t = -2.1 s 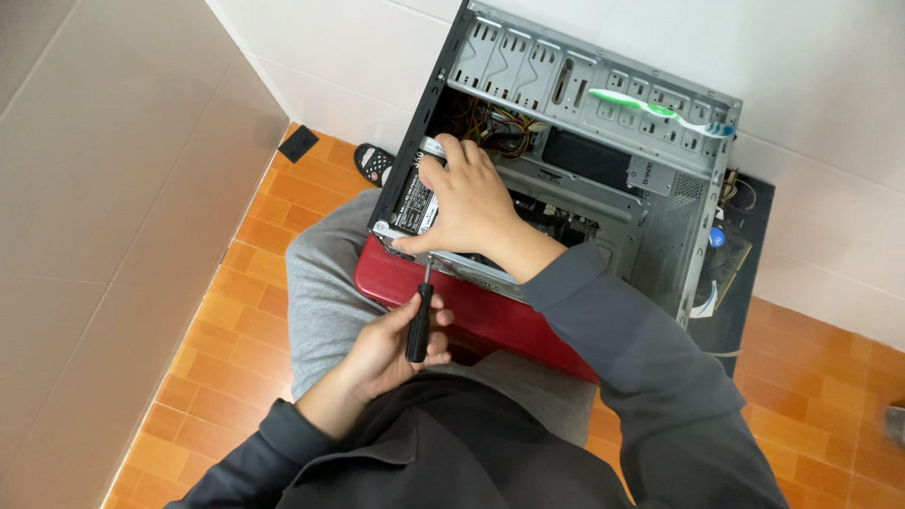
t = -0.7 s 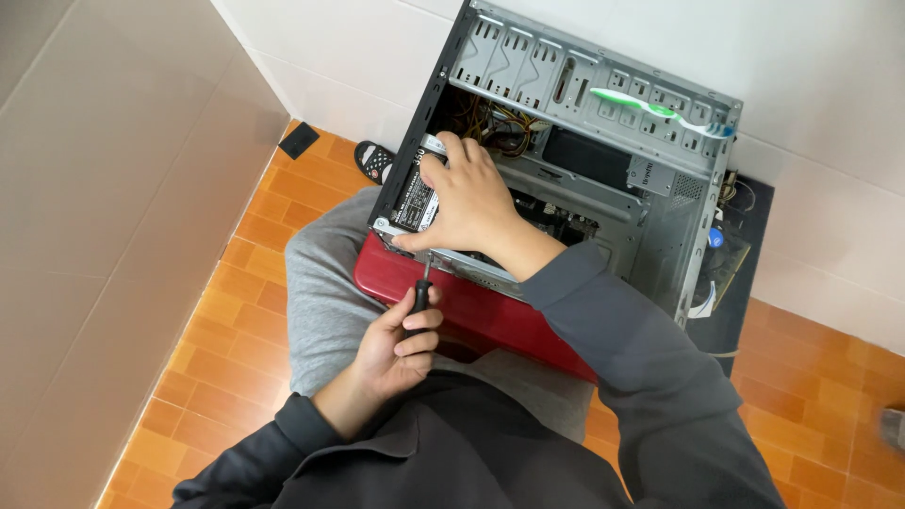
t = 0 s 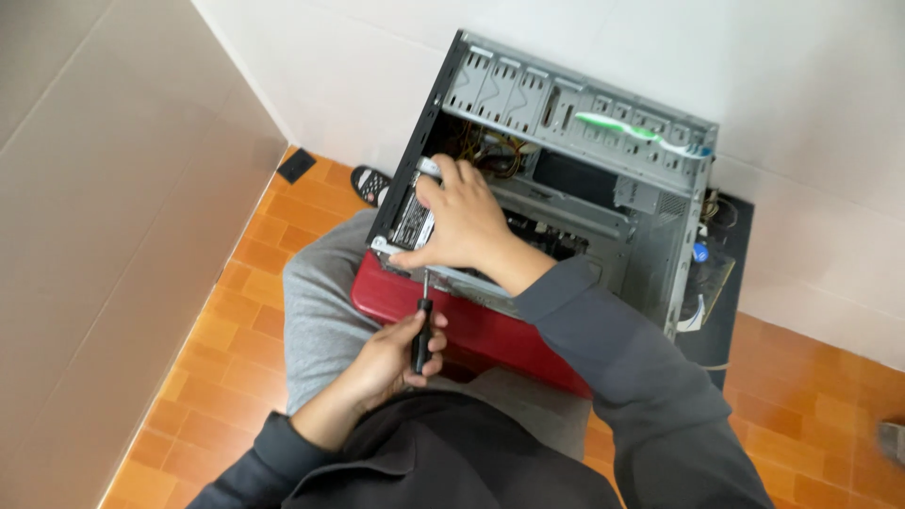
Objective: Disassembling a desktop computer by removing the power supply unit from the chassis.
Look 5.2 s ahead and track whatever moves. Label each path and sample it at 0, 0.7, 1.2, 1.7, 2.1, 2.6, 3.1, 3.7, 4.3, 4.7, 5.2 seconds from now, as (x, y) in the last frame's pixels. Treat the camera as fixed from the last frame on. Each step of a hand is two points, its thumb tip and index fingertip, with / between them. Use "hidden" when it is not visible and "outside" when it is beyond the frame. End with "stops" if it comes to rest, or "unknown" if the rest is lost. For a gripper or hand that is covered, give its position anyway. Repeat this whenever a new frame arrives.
left hand: (424, 311)/(444, 321) (401, 308)/(407, 331) (415, 309)/(432, 330) (398, 309)/(416, 312) (399, 308)/(406, 326) (423, 311)/(419, 337) (404, 318)/(426, 327) (419, 320)/(426, 330) (401, 321)/(415, 324) (414, 315)/(428, 336) (409, 312)/(426, 330)

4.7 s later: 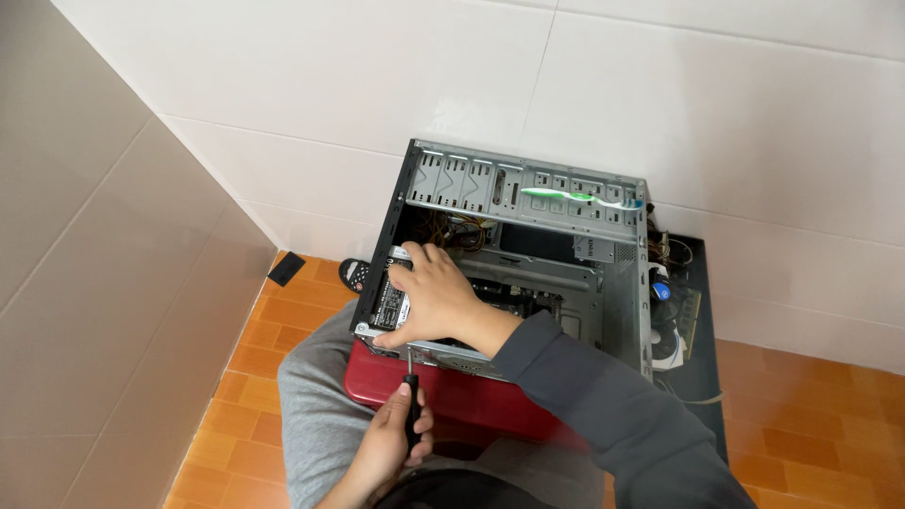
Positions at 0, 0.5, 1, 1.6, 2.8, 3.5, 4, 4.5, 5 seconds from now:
left hand: (407, 384)/(423, 402) (401, 381)/(419, 397) (396, 375)/(409, 395) (405, 371)/(427, 390) (401, 372)/(422, 378) (422, 373)/(437, 387) (407, 375)/(436, 380) (401, 374)/(415, 389) (403, 369)/(438, 373)

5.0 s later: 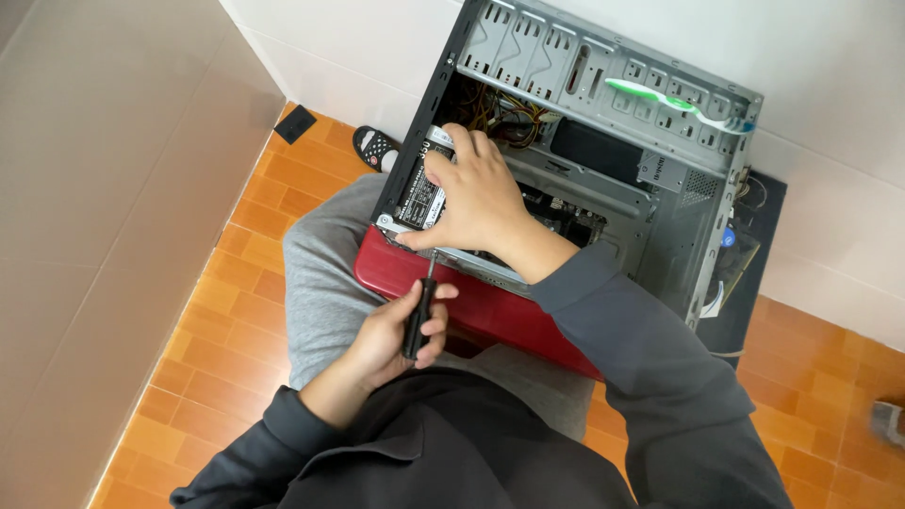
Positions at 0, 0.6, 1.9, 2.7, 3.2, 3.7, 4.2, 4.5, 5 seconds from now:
left hand: (417, 281)/(455, 291) (413, 281)/(424, 295) (432, 277)/(445, 296) (416, 279)/(431, 297) (419, 274)/(431, 288) (413, 276)/(432, 291) (406, 268)/(447, 286) (422, 262)/(443, 282) (434, 259)/(441, 279)
right hand: (406, 242)/(443, 189) (406, 243)/(442, 190) (406, 243)/(443, 191) (396, 252)/(423, 183) (401, 252)/(429, 189) (403, 252)/(430, 188) (402, 249)/(429, 186) (408, 241)/(444, 178) (410, 237)/(449, 182)

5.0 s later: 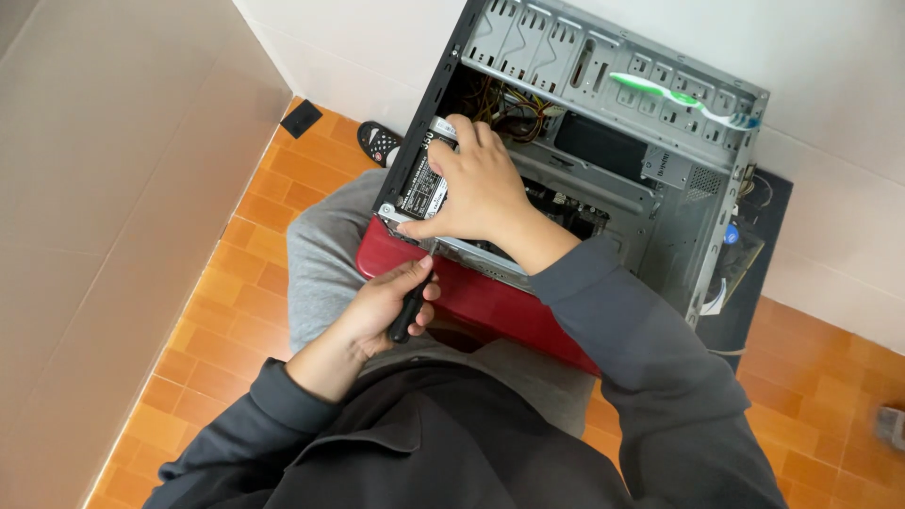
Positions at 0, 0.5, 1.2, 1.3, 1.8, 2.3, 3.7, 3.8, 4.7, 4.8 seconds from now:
black-handled screwdriver: (416, 293) (412, 294) (412, 281) (409, 280) (375, 280) (381, 272) (378, 271) (375, 270) (373, 262) (371, 260)
left hand: (431, 255)/(437, 275) (438, 262)/(432, 275) (434, 274)/(419, 278) (430, 273)/(420, 278) (377, 256)/(392, 268) (380, 251)/(401, 262) (377, 238)/(400, 246) (379, 237)/(399, 246) (390, 258)/(386, 231) (391, 259)/(386, 231)

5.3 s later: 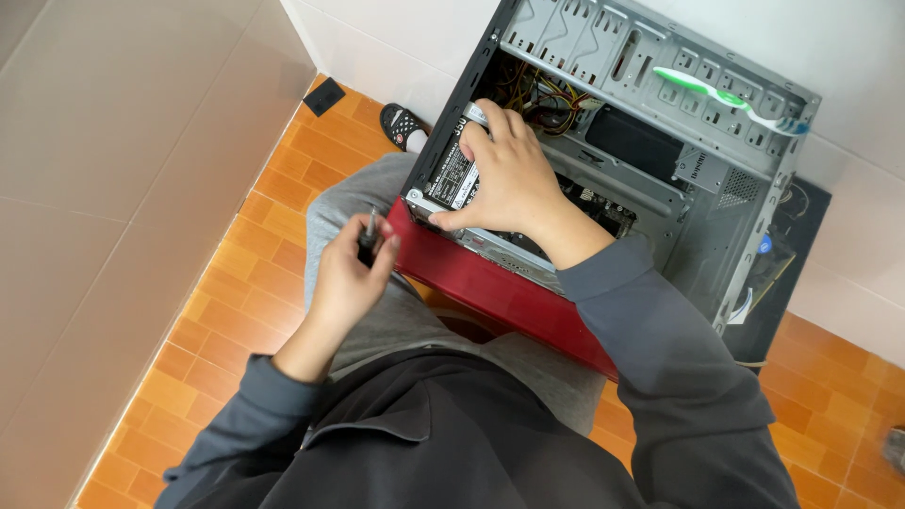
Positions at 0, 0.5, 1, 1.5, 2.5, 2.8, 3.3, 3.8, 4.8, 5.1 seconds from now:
black-handled screwdriver: (368, 239) (376, 226) (376, 220) (372, 222) hidden hidden hidden hidden (715, 44) (694, 20)
left hand: (397, 242)/(392, 231) (413, 216)/(408, 211) (402, 193)/(397, 197) (408, 198)/(403, 191) unknown
right hand: (443, 224)/(475, 163) (442, 225)/(473, 166) (441, 226)/(473, 168) (438, 226)/(475, 167) (546, 100)/(507, 103) (585, 94)/(542, 121) (596, 100)/(558, 139) (579, 106)/(546, 147) (680, 106)/(670, 75) (689, 84)/(678, 66)

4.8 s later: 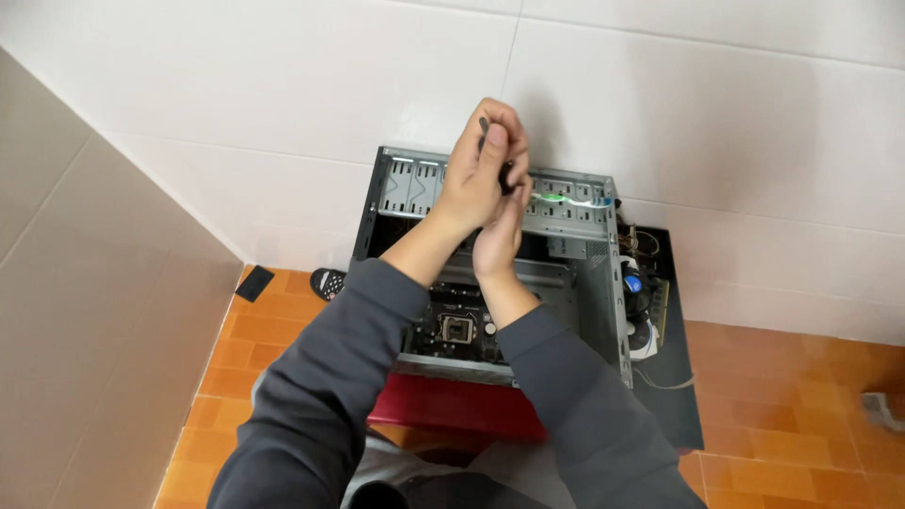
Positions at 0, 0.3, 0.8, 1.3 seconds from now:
black-handled screwdriver: (496, 157) (499, 136) (476, 125) (471, 163)
left hand: (495, 128)/(522, 136) (506, 141)/(519, 138) (480, 133)/(484, 109) (484, 170)/(483, 157)
right hand: (519, 189)/(503, 171) (521, 172)/(510, 163) (511, 173)/(517, 166) (531, 203)/(539, 189)

